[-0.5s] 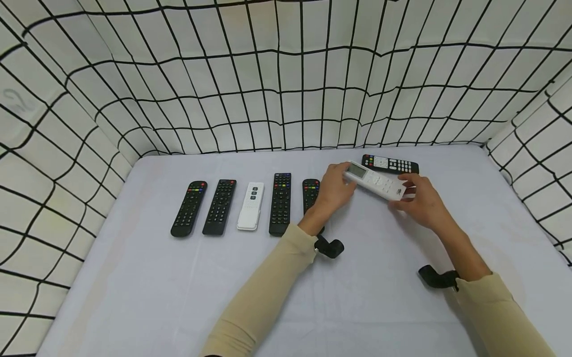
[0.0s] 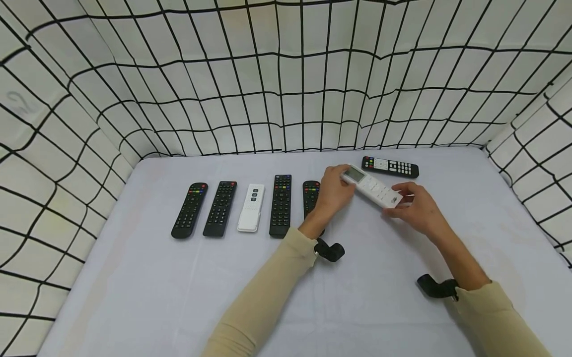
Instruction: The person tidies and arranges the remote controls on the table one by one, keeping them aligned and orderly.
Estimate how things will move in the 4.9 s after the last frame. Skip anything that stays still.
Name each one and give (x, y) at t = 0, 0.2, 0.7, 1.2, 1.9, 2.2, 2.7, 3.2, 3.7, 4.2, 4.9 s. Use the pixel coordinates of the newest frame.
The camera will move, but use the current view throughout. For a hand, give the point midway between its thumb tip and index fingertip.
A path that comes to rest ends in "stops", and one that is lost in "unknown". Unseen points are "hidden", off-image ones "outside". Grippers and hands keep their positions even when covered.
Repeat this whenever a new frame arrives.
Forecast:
white remote control with display: (372, 187) (371, 189) (368, 192) (366, 193) (363, 194) (360, 197) (357, 201) (355, 204) (353, 204) (351, 206) (350, 207)
left hand: (340, 176) (340, 177) (342, 177) (341, 178) (340, 179) (338, 181) (338, 184) (337, 186) (337, 187) stops
right hand: (376, 200) (373, 203) (367, 206) (366, 207) (363, 211) (357, 213) (354, 217) (349, 220) (346, 220) stops

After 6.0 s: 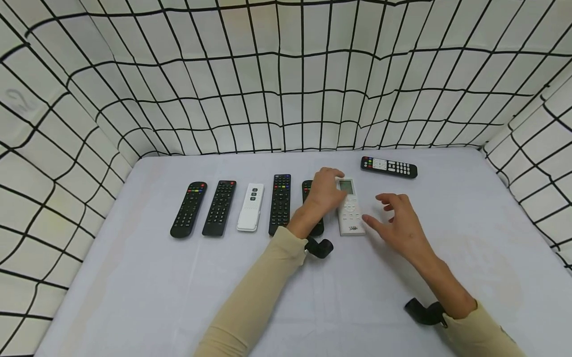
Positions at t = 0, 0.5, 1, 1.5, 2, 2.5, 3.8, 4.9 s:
left hand: (333, 183) (340, 175) (344, 171) (347, 168) (353, 167) (355, 166) stops
right hand: (359, 208) (380, 191) (385, 186) (390, 181) (395, 177) (399, 174) (400, 171) (395, 186)

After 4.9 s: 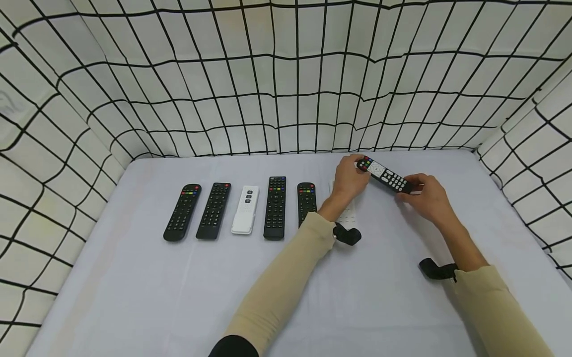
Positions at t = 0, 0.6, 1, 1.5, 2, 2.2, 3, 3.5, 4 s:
black remote control with white buttons: (385, 176) (384, 182) (383, 185) (385, 190) (386, 193) (387, 195) (389, 201) (389, 208) (389, 213)
left hand: (354, 164) (362, 170) (362, 173) (365, 176) (367, 180) (367, 182) (371, 187) (373, 193) (374, 196)
right hand: (390, 188) (382, 193) (382, 199) (383, 205) (383, 210) (383, 211) (384, 217) (383, 224) (382, 229)

